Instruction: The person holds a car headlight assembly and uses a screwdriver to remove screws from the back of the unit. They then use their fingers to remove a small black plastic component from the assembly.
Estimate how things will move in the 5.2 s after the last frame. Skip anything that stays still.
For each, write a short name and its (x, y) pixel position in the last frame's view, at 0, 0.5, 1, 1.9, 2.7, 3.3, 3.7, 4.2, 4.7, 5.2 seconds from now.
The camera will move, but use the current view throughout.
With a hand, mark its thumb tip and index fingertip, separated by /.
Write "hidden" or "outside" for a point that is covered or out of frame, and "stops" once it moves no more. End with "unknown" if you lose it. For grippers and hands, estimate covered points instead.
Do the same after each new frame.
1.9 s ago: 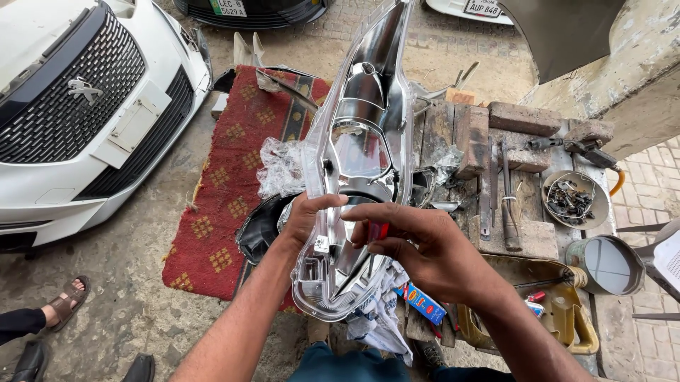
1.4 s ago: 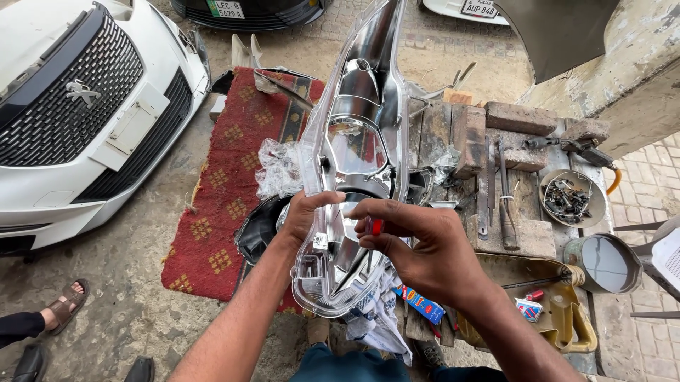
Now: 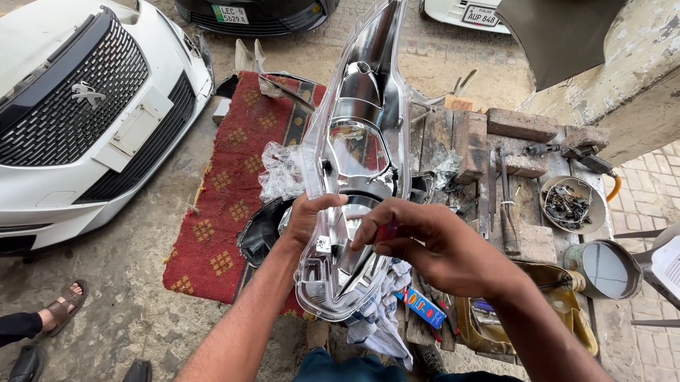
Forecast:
clear and chrome headlight assembly: (358, 171) (357, 167) (365, 169) (375, 169) (379, 164) (372, 160) (376, 161) (380, 160) (377, 163) (371, 161)
left hand: (344, 201)/(338, 199) (344, 196)/(339, 194) (352, 203)/(348, 192) (359, 200)/(353, 191) (360, 193)/(356, 186) (357, 188)/(352, 181) (352, 195)/(350, 187) (358, 193)/(355, 185) (355, 193)/(351, 187) (356, 190)/(349, 182)
right hand: (381, 242)/(358, 244) (371, 236)/(354, 203) (371, 201)/(397, 245) (374, 199)/(399, 252) (357, 201)/(389, 253) (376, 186)/(372, 232) (352, 218)/(394, 247) (361, 222)/(401, 254) (355, 190)/(390, 242) (372, 179)/(380, 235)

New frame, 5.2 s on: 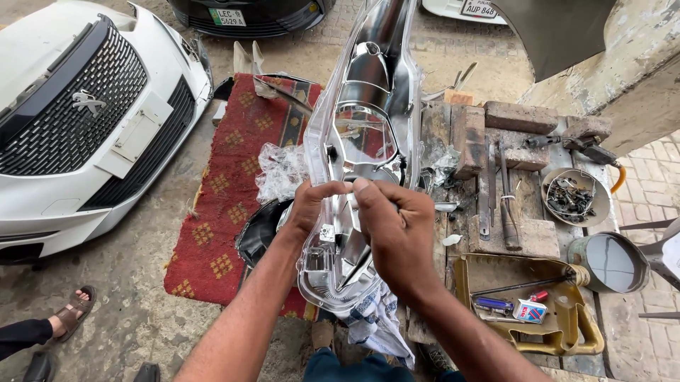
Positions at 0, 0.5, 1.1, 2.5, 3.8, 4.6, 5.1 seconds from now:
clear and chrome headlight assembly: (364, 159) (365, 155) (364, 153) (378, 156) (389, 160) (390, 169) (387, 168)
left hand: (350, 189)/(344, 181) (349, 188)/(344, 180) (361, 179)/(353, 169) (364, 186)/(357, 176) (374, 185)/(367, 173) (367, 191)/(364, 177) (368, 192)/(365, 176)
right hand: (358, 177)/(368, 235) (351, 186)/(378, 234) (363, 178)/(393, 231) (372, 180)/(389, 235) (409, 174)/(401, 237) (382, 183)/(397, 244) (398, 186)/(384, 242)

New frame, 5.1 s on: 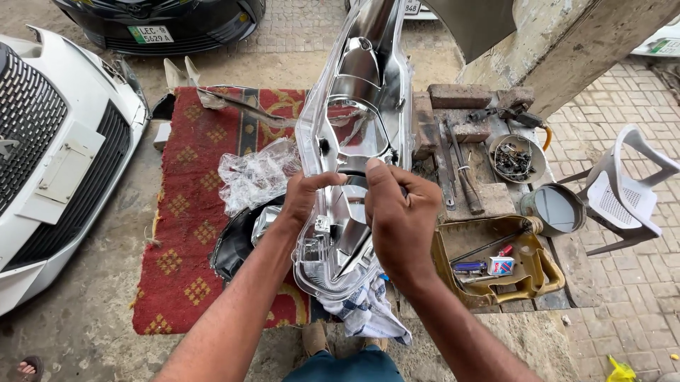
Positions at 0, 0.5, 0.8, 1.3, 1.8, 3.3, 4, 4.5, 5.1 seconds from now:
left hand: (343, 179)/(335, 165) (346, 179)/(336, 166) (334, 181)/(326, 170) (339, 182)/(329, 170) (346, 182)/(334, 172) (348, 185)/(338, 174) (339, 184)/(332, 175) stops
right hand: (377, 159)/(374, 215) (357, 166)/(375, 224) (350, 170)/(383, 220) (374, 150)/(375, 212) (390, 154)/(394, 209) (360, 187)/(392, 233) (346, 196)/(382, 235) (360, 165)/(362, 231) (363, 169)/(360, 234)

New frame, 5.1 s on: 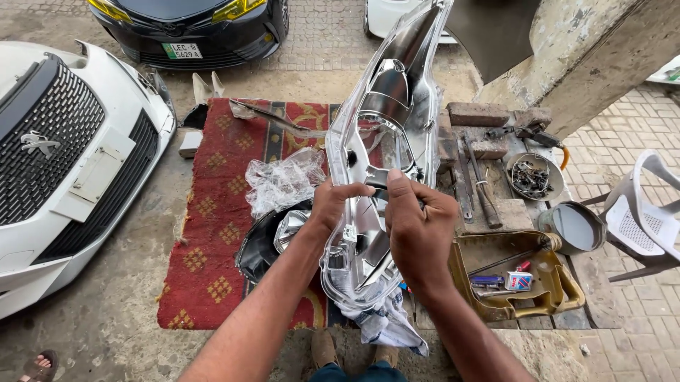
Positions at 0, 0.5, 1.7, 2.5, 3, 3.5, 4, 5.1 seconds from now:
clear and chrome headlight assembly: (384, 167) (379, 167) (379, 166) (384, 158) (381, 156) (385, 156) (378, 154) (378, 154)
left hand: (361, 193)/(353, 180) (359, 192)/(353, 179) (363, 193)/(354, 183) (378, 185)/(366, 173) (368, 182)/(356, 173) (370, 185)/(360, 176) (366, 177)/(356, 170) (370, 177)/(355, 170)
right hand: (397, 169)/(394, 227) (363, 196)/(391, 237) (380, 184)/(414, 224) (407, 154)/(419, 213) (390, 166)/(424, 209) (395, 188)/(434, 218) (395, 151)/(426, 194) (424, 134)/(426, 192)

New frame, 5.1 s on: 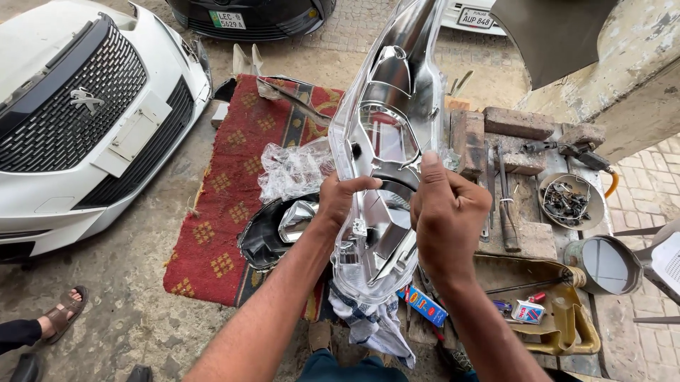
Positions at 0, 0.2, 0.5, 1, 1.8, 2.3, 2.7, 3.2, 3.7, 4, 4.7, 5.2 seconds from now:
clear and chrome headlight assembly: (389, 160) (388, 164) (389, 162) (392, 165) (389, 160) (388, 161) (384, 162) (398, 160) (376, 161) (372, 166) stops
left hand: (376, 184)/(364, 174) (374, 188)/(364, 176) (375, 187)/(366, 174) (371, 192)/(363, 181) (378, 185)/(369, 171) (367, 190)/(361, 178) (378, 186)/(365, 173) (380, 192)/(373, 182) (362, 187)/(348, 162) (358, 193)/(348, 170) (361, 189)/(355, 175) (360, 192)/(352, 174)
right hand: (431, 154)/(422, 218) (400, 165)/(424, 220) (386, 180)/(415, 230) (374, 200)/(413, 240) (382, 163)/(408, 217) (367, 198)/(409, 237) (409, 160)/(412, 220) (356, 199)/(385, 250) (411, 173)/(429, 229) (407, 180)/(429, 234) (403, 176)/(422, 223) (400, 180)/(423, 227)

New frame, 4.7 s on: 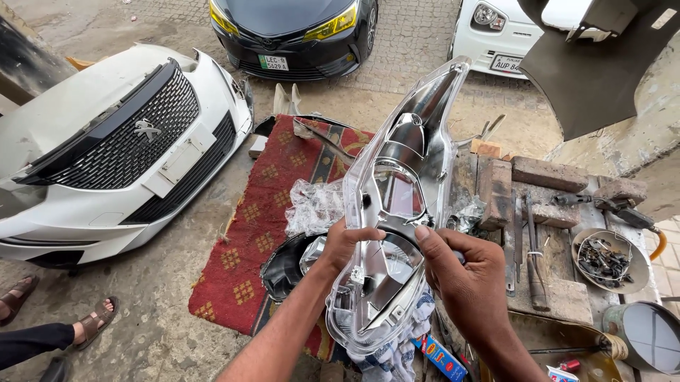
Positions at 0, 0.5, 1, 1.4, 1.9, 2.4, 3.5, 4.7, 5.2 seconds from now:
right hand: (420, 230)/(437, 278) (417, 233)/(437, 281) (412, 234)/(434, 280) (412, 235)/(432, 281) (415, 236)/(432, 280) (418, 235)/(440, 279) (435, 242)/(457, 286) (399, 256)/(434, 289) (405, 248)/(437, 283)

